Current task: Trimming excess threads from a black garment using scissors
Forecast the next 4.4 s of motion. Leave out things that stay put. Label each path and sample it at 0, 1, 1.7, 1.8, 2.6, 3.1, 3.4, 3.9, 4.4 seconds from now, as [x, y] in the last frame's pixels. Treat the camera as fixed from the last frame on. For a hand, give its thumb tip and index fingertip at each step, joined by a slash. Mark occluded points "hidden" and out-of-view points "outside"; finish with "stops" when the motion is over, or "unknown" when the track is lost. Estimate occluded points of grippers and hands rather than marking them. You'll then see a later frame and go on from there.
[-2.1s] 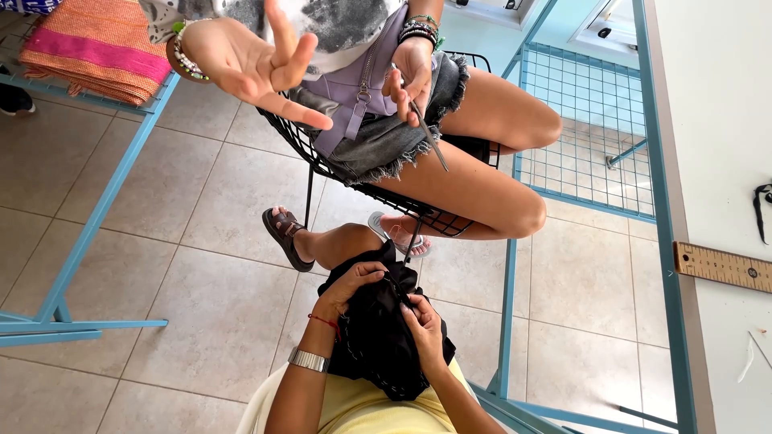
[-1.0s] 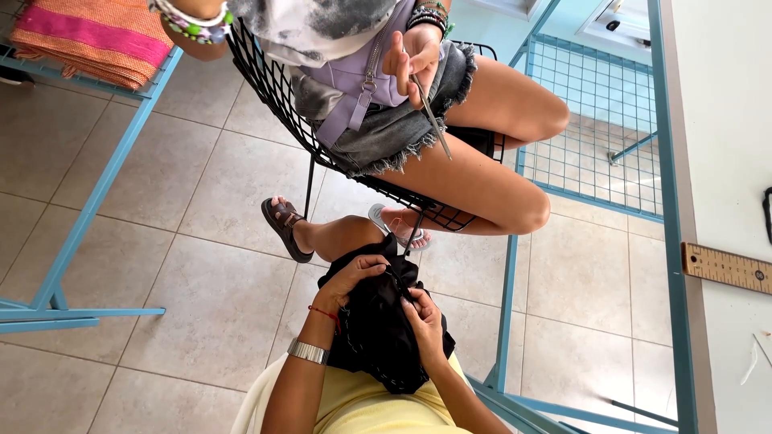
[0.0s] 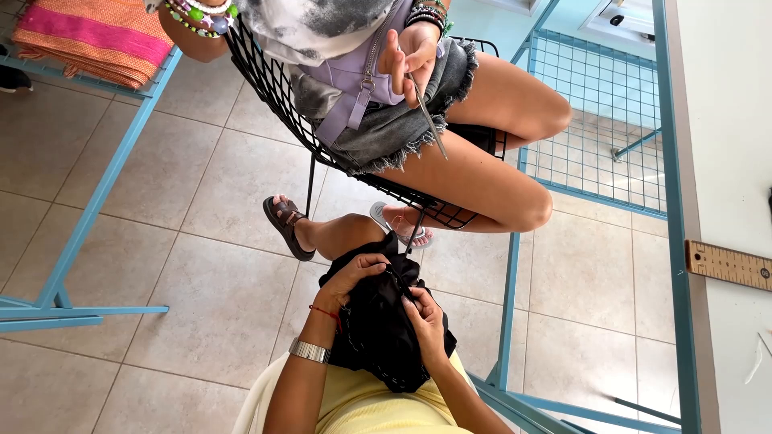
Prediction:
black garment: [380, 322] [371, 316] [378, 317] [377, 318] [388, 315] [393, 311] [392, 317] [392, 323] [390, 326]
left hand: [387, 267]/[389, 267] [382, 265]/[381, 270] [396, 305]/[402, 301] [396, 312]/[404, 303] [388, 296]/[393, 289] [405, 268]/[412, 268] [397, 283]/[402, 277] [403, 269]/[410, 268] [402, 284]/[407, 275]
right hand: [405, 298]/[401, 296] [409, 307]/[411, 306] [406, 326]/[407, 320] [407, 321]/[407, 317] [427, 311]/[422, 313] [430, 314]/[424, 315] [442, 301]/[435, 307] [429, 301]/[424, 300] [439, 290]/[434, 293]

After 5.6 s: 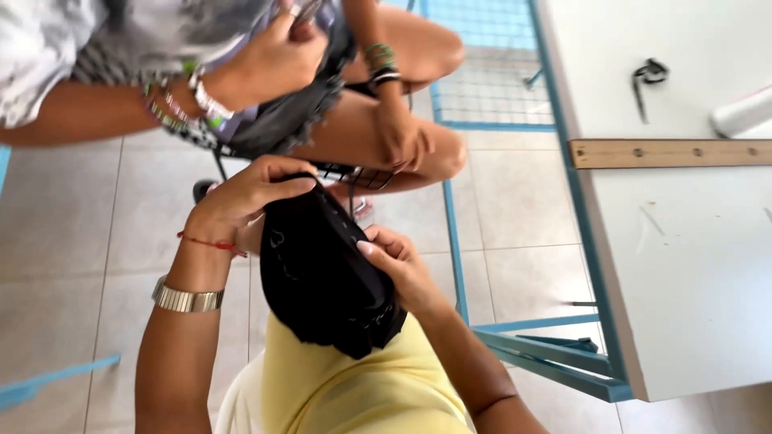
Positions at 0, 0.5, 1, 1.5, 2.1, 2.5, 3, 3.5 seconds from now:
black garment: [323, 268] [328, 261] [327, 258] stops
left hand: [314, 189]/[322, 188] [324, 172]/[321, 180] [314, 166]/[317, 174] [317, 160]/[323, 162] [309, 163]/[317, 165] [302, 162]/[310, 163] [292, 164]/[302, 166] [289, 165]/[298, 167]
right hand: [362, 243]/[359, 246] [373, 227]/[366, 232] [373, 224]/[367, 231] [372, 221]/[367, 227] stops

